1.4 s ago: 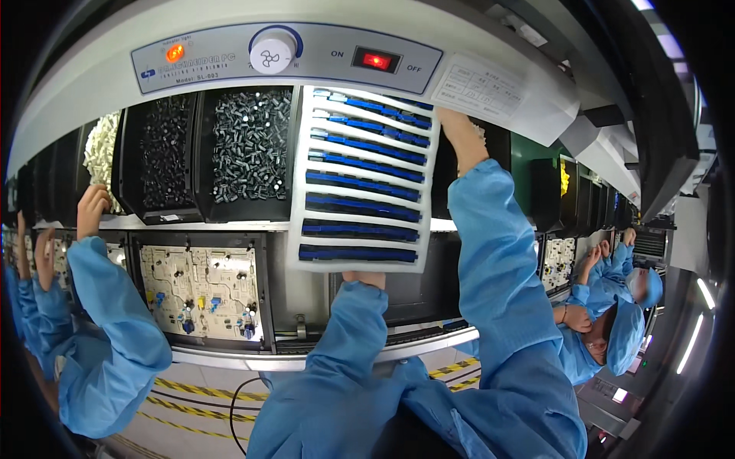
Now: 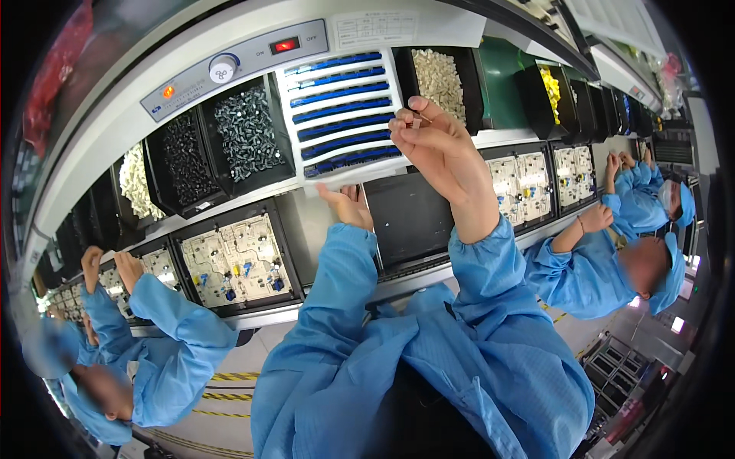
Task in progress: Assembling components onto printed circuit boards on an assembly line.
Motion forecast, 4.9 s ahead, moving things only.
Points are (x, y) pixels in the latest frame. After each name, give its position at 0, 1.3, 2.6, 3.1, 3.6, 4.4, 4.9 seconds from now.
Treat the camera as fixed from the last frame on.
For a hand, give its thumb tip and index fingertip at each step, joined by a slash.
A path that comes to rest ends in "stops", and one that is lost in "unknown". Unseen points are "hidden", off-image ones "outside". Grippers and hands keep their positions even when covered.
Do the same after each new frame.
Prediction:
white foam tray stack of blue components: (342, 117) (342, 175) stops
black carrier with cream circuit boards: hidden outside (430, 336) (363, 328) (352, 268) stops
left hand: (315, 179)/(332, 181) outside (350, 372)/(353, 352) (322, 374)/(322, 360) (334, 315)/(348, 321) (340, 320)/(352, 324) (284, 264)/(269, 255)
right hand: (411, 127)/(410, 103) outside/(512, 10) (546, 335)/(545, 343) (438, 293)/(446, 284) (385, 208)/(390, 200) (377, 212)/(383, 200) (377, 211)/(382, 200)

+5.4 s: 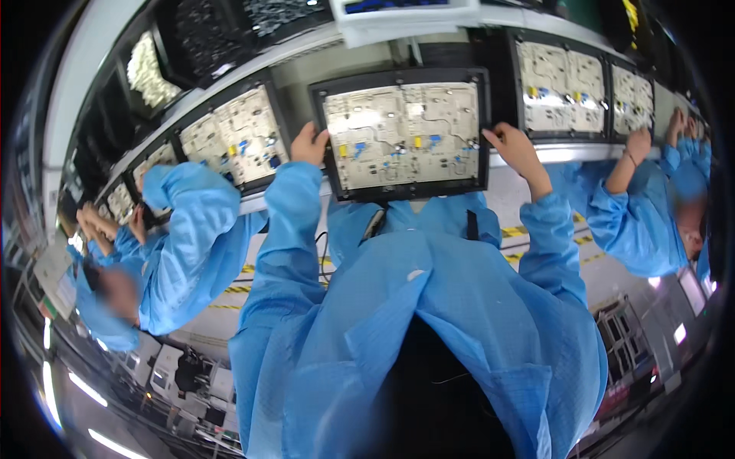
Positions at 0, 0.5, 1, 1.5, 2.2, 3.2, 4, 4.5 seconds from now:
white foam tray stack of blue components: (404, 11) (404, 11) (404, 11) (404, 11) (404, 11) (436, 1) outside (453, 1)
black carrier with cream circuit boards: (403, 135) (404, 125) (398, 103) (409, 99) (415, 97) stops
left hand: (327, 131)/(313, 122) (326, 118)/(314, 113) (316, 97)/(305, 91) (327, 95)/(315, 89) (344, 77)/(319, 74) (386, 14)/(380, 6) (390, 7)/(386, 2) outside
right hand: (486, 131)/(498, 134) (484, 125)/(492, 128) (479, 99)/(488, 104) (490, 98)/(498, 101) (467, 53)/(477, 53) (454, 12)/(453, 11) (468, 4)/outside (467, 4)/outside

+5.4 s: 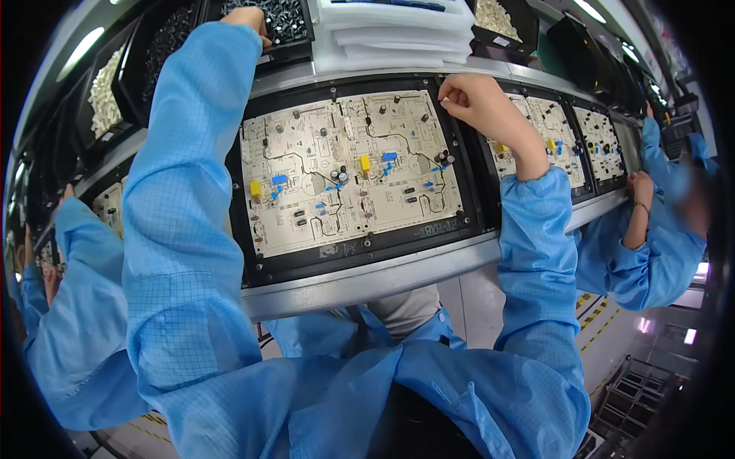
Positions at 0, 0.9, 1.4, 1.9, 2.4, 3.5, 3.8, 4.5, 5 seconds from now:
small black cylindrical capacitor: hidden hidden hidden hidden (225, 118) hidden hidden (253, 152) (303, 185)
blue and black transformer: hidden hidden hidden hidden hidden (432, 3) outside hidden hidden
small white connector: (444, 100) hidden hidden (346, 116) hidden hidden hidden hidden hidden
left hand: (260, 41)/(255, 33) (206, 197)/(213, 194) (223, 132)/(228, 119) (216, 128)/(219, 122) (224, 125)/(225, 112) (241, 148)/(231, 150) (240, 140)/(227, 146) (252, 160)/(254, 144) (297, 193)/(293, 178)
right hand: (448, 102)/(445, 94) (373, 102)/(368, 96) (346, 116)/(342, 111) (345, 116)/(343, 103) (345, 111)/(341, 99) (436, 11)/outside outside (68, 230)/(67, 225) (64, 225)/(67, 217)

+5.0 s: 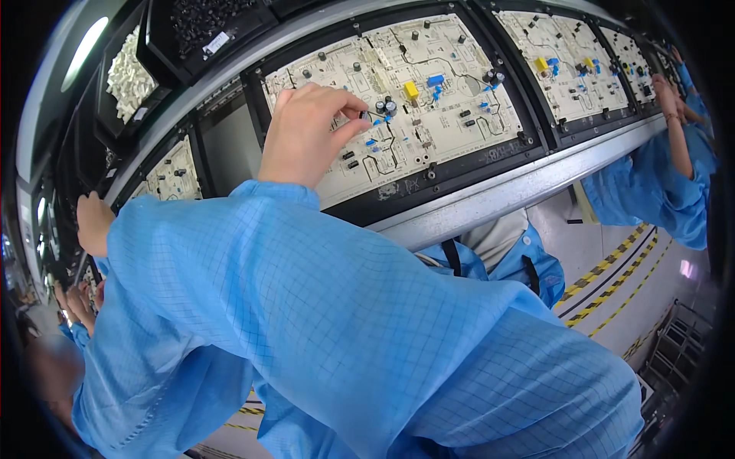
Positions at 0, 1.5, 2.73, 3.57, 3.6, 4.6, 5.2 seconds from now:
small black cylindrical capacitor: (365, 115) hidden (345, 175) (344, 173) (343, 174) (350, 168) (350, 168)
blue and black transformer: hidden hidden hidden (413, 51) (411, 53) (391, 134) (365, 148)
left hand: (360, 124)/(354, 110) (359, 189)/(355, 180) (345, 182)/(343, 172) (348, 178)/(340, 169) (347, 179)/(340, 170) (258, 54)/(244, 45) outside
right hand: (110, 227)/(110, 219) outside outside (427, 50)/(410, 28) (426, 52)/(409, 31) (395, 161)/(376, 127) (379, 159)/(359, 139)

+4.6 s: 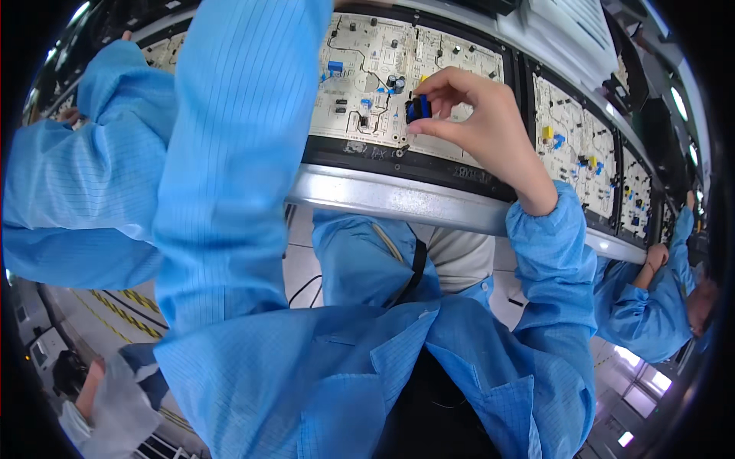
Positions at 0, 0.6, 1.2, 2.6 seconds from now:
blue and black transformer: (418, 109) (384, 114) (372, 120) (374, 121)
left hand: outside outside outside (314, 33)/(313, 22)
right hand: (407, 133)/(410, 97) (390, 130)/(384, 103) (376, 132)/(372, 106) (381, 131)/(372, 104)

